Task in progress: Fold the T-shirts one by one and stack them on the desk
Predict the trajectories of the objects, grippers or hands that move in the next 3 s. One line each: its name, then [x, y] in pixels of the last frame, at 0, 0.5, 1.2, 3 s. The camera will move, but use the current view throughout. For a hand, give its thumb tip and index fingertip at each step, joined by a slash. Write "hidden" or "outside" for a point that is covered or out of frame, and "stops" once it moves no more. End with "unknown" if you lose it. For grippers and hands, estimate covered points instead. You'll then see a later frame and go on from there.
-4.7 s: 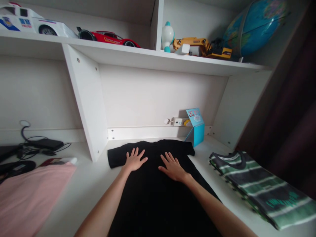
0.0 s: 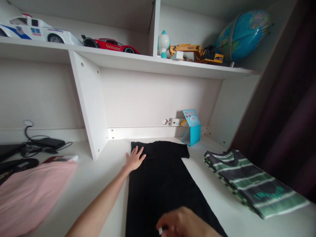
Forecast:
black printed T-shirt: [163, 184] [154, 181] [153, 178] [161, 182]
left hand: [144, 155]/[142, 148] [141, 153]/[139, 147] [135, 150]/[133, 146] [139, 152]/[137, 145]
right hand: [163, 213]/[160, 218] [154, 145]/[156, 145] [152, 142]/[153, 138] [178, 143]/[180, 142]

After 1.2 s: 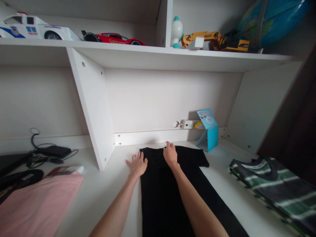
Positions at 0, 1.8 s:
black printed T-shirt: [169, 192] [179, 198]
right hand: [164, 149]/[165, 144] [194, 149]/[197, 148]

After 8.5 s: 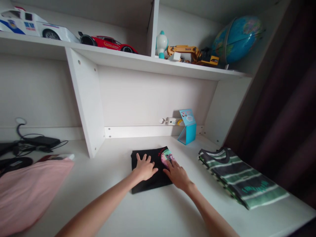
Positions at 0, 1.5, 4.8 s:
black printed T-shirt: [155, 169] [168, 185] [240, 174]
pink T-shirt: [31, 191] [31, 191] [180, 170]
left hand: [158, 169]/[155, 165] [153, 181]/[151, 169] [191, 215]/[200, 223]
right hand: [166, 171]/[166, 162] [186, 179]/[186, 178] [205, 179]/[201, 177]

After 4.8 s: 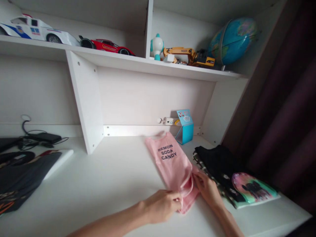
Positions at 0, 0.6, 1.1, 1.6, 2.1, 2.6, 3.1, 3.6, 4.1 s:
pink T-shirt: [173, 168] [173, 166] [146, 166] [147, 183] [147, 194] [145, 190] [141, 184] [140, 175] [142, 174]
left hand: [177, 209]/[185, 217] [165, 195]/[172, 196] outside/[186, 234] unknown
right hand: [196, 177]/[193, 175] [203, 174]/[199, 173] [142, 189]/[130, 186] [183, 183]/[176, 181] [188, 195]/[185, 196] [161, 168]/[160, 160] [161, 166]/[161, 159] [161, 152]/[161, 147] [175, 142]/[175, 142]

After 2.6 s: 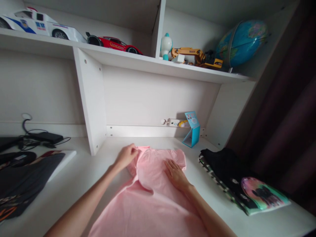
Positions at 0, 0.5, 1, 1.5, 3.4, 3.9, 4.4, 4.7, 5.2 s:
pink T-shirt: [153, 194] [148, 189] [146, 179] [148, 179] [150, 177] [152, 176] [154, 178] [154, 179] [163, 178]
left hand: [134, 152]/[134, 155] [129, 159]/[129, 164] [127, 156]/[126, 150] [127, 156]/[127, 149] unknown
right hand: [167, 171]/[165, 162] [167, 169]/[166, 161] [165, 154]/[165, 149] [179, 144]/[179, 144] outside/[102, 222] [105, 225]/[98, 218] [125, 205]/[121, 203] [131, 212]/[122, 207] [152, 207]/[146, 207]

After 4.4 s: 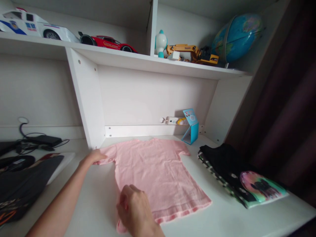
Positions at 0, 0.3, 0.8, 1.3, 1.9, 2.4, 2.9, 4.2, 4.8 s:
pink T-shirt: [154, 176] [154, 177] [163, 176] [163, 177] [162, 179] [163, 176] [151, 182] stops
left hand: [107, 157]/[102, 157] [108, 154]/[105, 153] [141, 137]/[140, 130] [152, 143]/[149, 136] [146, 154]/[146, 148] [148, 155]/[149, 150] unknown
right hand: [125, 204]/[121, 202] [131, 210]/[123, 206] [152, 205]/[146, 205] [155, 208]/[151, 207] [183, 157]/[182, 155] unknown

